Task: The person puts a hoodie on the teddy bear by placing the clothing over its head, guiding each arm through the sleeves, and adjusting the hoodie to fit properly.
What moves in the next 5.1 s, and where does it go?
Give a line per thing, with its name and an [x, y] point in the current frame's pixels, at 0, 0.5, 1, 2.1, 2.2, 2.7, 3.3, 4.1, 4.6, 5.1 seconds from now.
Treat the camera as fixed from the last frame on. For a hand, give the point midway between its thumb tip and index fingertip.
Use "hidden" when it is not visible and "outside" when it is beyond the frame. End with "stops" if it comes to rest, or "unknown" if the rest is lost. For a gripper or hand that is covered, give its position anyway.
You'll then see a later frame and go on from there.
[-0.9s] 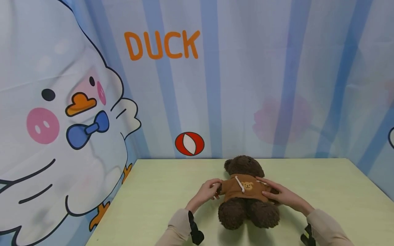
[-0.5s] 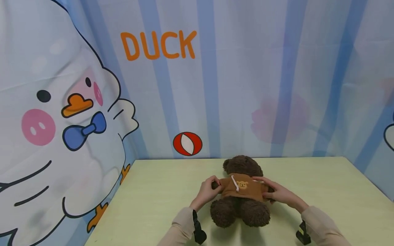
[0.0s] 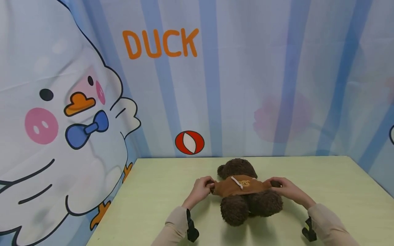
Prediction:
left hand: [213, 180] [214, 183] [217, 185] [221, 177] [221, 179] [219, 182] [241, 192] [236, 190] [230, 183] [233, 178]
right hand: [261, 180] [258, 182] [255, 181] [258, 179] [258, 179] [256, 178] [247, 192] [251, 191] [257, 173] [249, 174]

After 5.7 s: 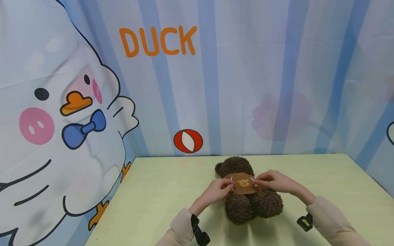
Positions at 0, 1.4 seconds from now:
dark brown teddy bear: [245, 189] [238, 183]
small brown hoodie: [243, 184] [237, 178]
left hand: [232, 180] [212, 172]

